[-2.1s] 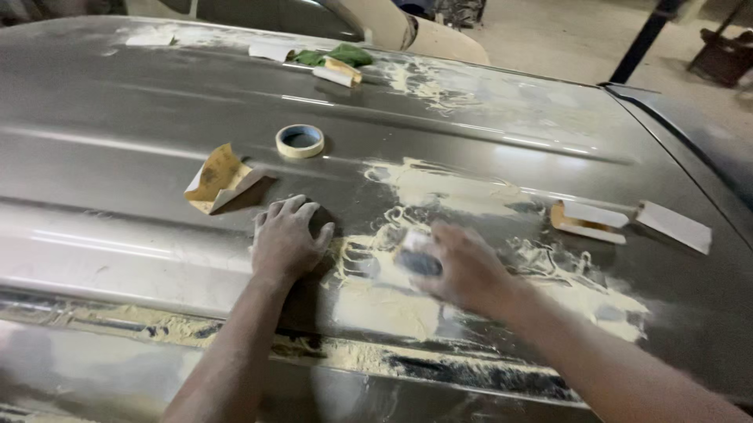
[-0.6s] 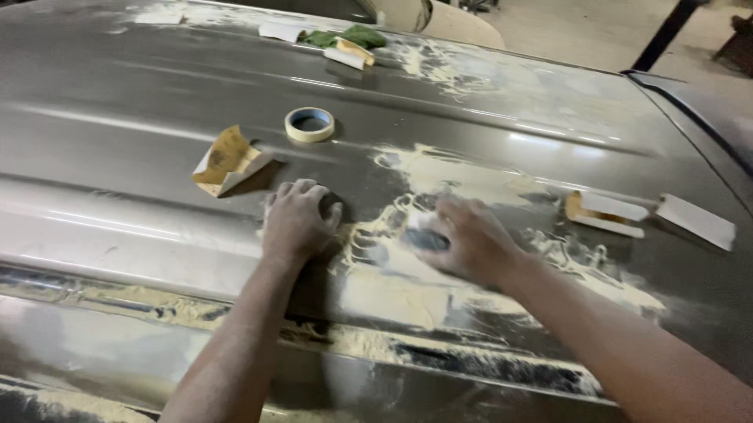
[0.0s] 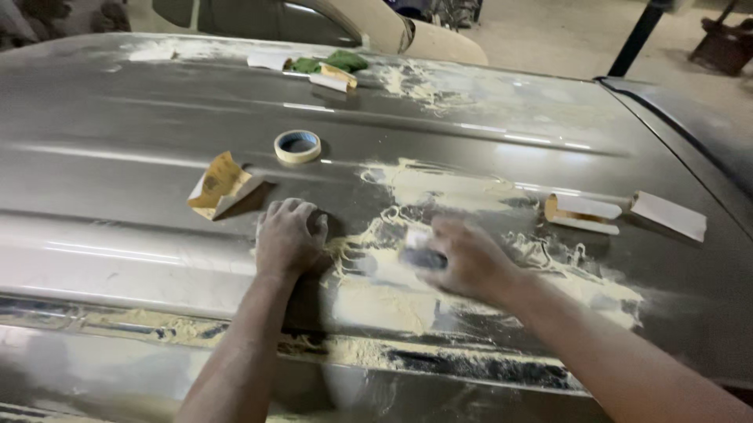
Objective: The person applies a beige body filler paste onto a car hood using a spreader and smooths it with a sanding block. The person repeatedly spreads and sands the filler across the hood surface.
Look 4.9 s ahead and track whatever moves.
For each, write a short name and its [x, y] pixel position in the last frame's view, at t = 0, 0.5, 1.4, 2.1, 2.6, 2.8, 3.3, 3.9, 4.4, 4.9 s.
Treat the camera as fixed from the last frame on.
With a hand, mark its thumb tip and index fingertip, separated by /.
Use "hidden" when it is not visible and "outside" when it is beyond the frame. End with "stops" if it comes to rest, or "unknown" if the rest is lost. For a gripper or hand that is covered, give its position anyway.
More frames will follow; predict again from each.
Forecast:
dark sanding block wrapped in sandpaper: [424, 250] [563, 306] [557, 301] [458, 293] [444, 289] [441, 291] [441, 282] [447, 290] [463, 329] [432, 360]
left hand: [324, 220]/[315, 211] [415, 310]/[385, 252] [451, 330]/[414, 267] [440, 284]/[445, 273] [425, 280]/[433, 279] [425, 283]/[427, 288] [425, 279]/[424, 284] [436, 311]/[419, 293] [464, 380]/[454, 278] [398, 324]/[409, 327]
right hand: [417, 280]/[417, 247] [582, 288]/[540, 273] [585, 279]/[552, 280] [473, 339]/[481, 264] [460, 342]/[477, 267] [460, 345]/[478, 267] [445, 348]/[472, 262] [455, 332]/[478, 260] [461, 362]/[474, 264] [467, 351]/[461, 304]

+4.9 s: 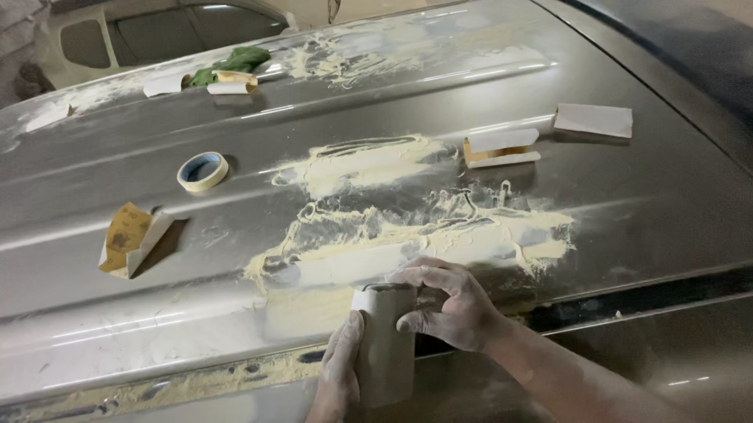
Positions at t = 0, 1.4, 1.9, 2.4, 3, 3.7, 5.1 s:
dark sanding block wrapped in sandpaper: [385, 341] [380, 269] [370, 276] [361, 240] [386, 260] [362, 227] [331, 235]
left hand: [349, 315]/[369, 310] [384, 293]/[371, 248] [345, 310]/[343, 249] [336, 270]/[346, 224] [374, 296]/[365, 232] [345, 258]/[342, 212] [301, 260]/[316, 216]
right hand: [402, 328]/[391, 281] [390, 291]/[372, 247] [397, 300]/[380, 251] [384, 264]/[376, 229] [403, 282]/[395, 234] [381, 254]/[370, 203] [351, 263]/[349, 221]

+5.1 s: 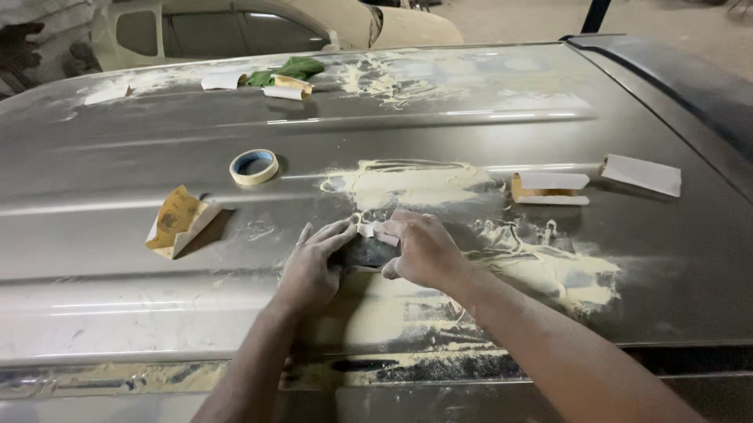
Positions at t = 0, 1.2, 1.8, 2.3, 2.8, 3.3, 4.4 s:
dark sanding block wrapped in sandpaper: [368, 248] [375, 274] [383, 248] [400, 245] [415, 264] [424, 288] [392, 254]
left hand: [336, 268]/[357, 228] [349, 287]/[361, 250] [355, 270]/[373, 231] [373, 267]/[391, 229] [407, 286]/[404, 251] [409, 309]/[410, 264] [364, 278]/[376, 240]
right hand: [385, 279]/[387, 238] [390, 288]/[385, 252] [403, 281]/[405, 242] [415, 278]/[412, 235] [433, 286]/[422, 238] [437, 304]/[431, 255] [409, 281]/[407, 243]

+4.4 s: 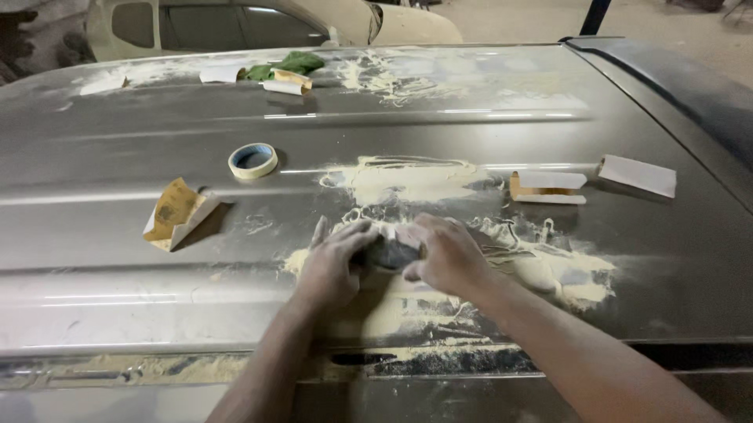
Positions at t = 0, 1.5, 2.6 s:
dark sanding block wrapped in sandpaper: [391, 250] [362, 260] [482, 248]
left hand: [362, 273]/[375, 237] [346, 280]/[351, 239] [414, 319]/[359, 265]
right hand: [407, 277]/[405, 239] [377, 283]/[376, 244] [513, 260]/[508, 238]

